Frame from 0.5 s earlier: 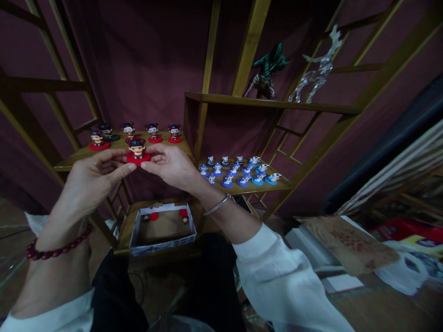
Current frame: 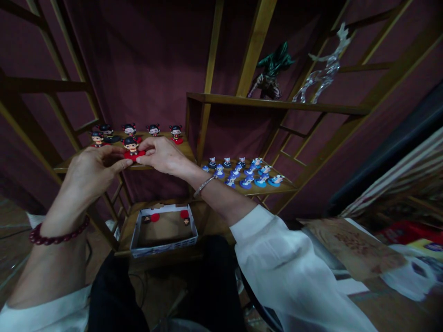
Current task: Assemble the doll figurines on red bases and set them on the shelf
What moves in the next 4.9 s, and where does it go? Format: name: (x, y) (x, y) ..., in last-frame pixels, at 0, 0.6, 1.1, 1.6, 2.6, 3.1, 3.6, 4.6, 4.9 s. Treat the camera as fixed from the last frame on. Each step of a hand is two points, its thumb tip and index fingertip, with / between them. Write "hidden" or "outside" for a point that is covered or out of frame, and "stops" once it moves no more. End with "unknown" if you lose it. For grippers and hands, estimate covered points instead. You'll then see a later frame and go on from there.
orange-clad doll figurine on red base: (132, 148) (127, 147) (125, 145) (124, 143) stops
left hand: (130, 160)/(126, 154) (125, 158)/(121, 152) (125, 160)/(124, 154) (119, 157)/(126, 160) (120, 153)/(124, 153) (121, 155)/(125, 154) (116, 161)/(120, 154) (154, 209)/(156, 208) (155, 221)/(156, 218)
right hand: (136, 159)/(137, 153) (131, 155)/(134, 153) (129, 153)/(131, 149) (127, 150)/(129, 149) (129, 149)/(130, 149) (131, 150)/(131, 150) (129, 148)/(130, 149) (146, 205)/(139, 203) (164, 220)/(162, 217)

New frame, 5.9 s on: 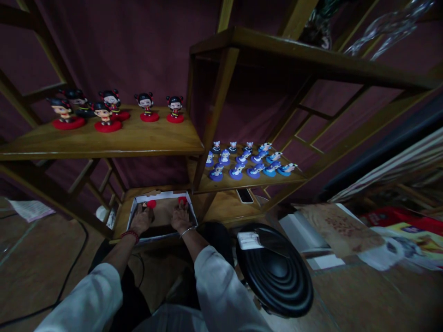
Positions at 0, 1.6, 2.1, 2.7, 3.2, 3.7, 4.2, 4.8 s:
black-haired doll figurine: (183, 207) (181, 213) (176, 214) (170, 216) (174, 213) (175, 215) (174, 216) (170, 213)
dark doll figurine: (144, 207) (162, 218) (165, 222) (166, 222) (171, 220) (172, 224) (170, 225) (159, 219)
left hand: (149, 218)/(150, 209) (160, 221)/(162, 214) (165, 223)/(170, 213) (165, 219)/(170, 211) (168, 216)/(173, 210) (168, 219)/(175, 211) (168, 218)/(175, 211) (167, 212)/(172, 210)

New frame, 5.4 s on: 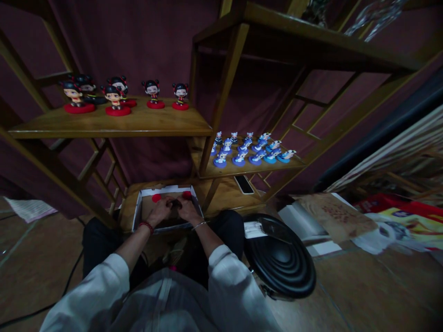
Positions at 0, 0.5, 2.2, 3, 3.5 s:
left hand: (170, 204)/(175, 200) (170, 204)/(173, 202) (161, 202)/(160, 198) stops

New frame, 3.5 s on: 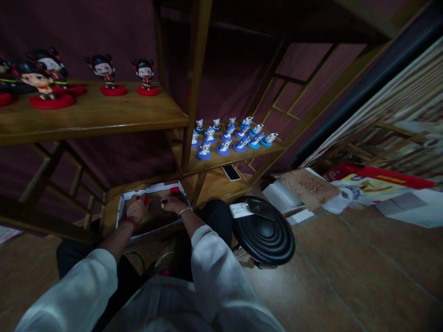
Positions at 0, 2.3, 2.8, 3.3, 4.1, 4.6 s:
right hand: (162, 208)/(159, 205) (159, 203)/(157, 202) (158, 202)/(157, 201) (159, 199)/(159, 198) stops

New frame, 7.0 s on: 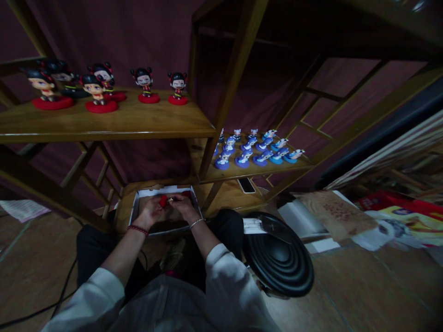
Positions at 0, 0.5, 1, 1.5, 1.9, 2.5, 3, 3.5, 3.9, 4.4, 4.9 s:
black-haired doll figurine: (172, 200) (174, 201) (181, 204) (184, 208) (185, 209) (184, 209) (183, 210) (184, 198) (180, 187) stops
round red base: (163, 201) (164, 201) (168, 203) (171, 205) (171, 206) (170, 205) (170, 203) (171, 193) (168, 182) stops
left hand: (161, 201)/(162, 198) (162, 204)/(165, 195) (166, 205)/(170, 193) (169, 210)/(173, 195) (170, 211)/(173, 196) (171, 211)/(173, 195) (170, 210)/(172, 196) (171, 200)/(174, 186) (168, 189)/(174, 175) (171, 189)/(175, 174) (171, 194)/(175, 175)
right hand: (169, 202)/(170, 198) (172, 205)/(170, 197) (180, 208)/(179, 197) (183, 214)/(181, 202) (184, 215)/(181, 202) (183, 214)/(180, 203) (181, 215)/(177, 205) (180, 203)/(177, 193) (178, 192)/(173, 182) (176, 188)/(173, 184) (175, 187)/(173, 186)

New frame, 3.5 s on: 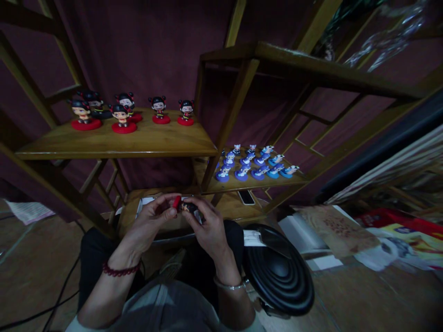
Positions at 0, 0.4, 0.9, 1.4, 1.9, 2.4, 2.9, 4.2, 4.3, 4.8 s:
black-haired doll figurine: (188, 207) (184, 197) stops
round red base: (176, 203) (174, 193) (176, 192) (175, 194) (176, 192) (175, 193) stops
left hand: (177, 209)/(179, 196) (175, 199)/(180, 187) (177, 200)/(180, 185) (177, 204)/(181, 187) (178, 201)/(181, 186) (178, 202)/(180, 188) (178, 208)/(179, 190) (177, 200)/(180, 192) (177, 201)/(179, 192) (177, 204)/(178, 191)
right hand: (184, 212)/(182, 202) (183, 202)/(179, 193) (181, 198)/(179, 194) (180, 198)/(178, 196) (183, 201)/(179, 194) (182, 200)/(178, 194) (179, 199)/(176, 199) stops

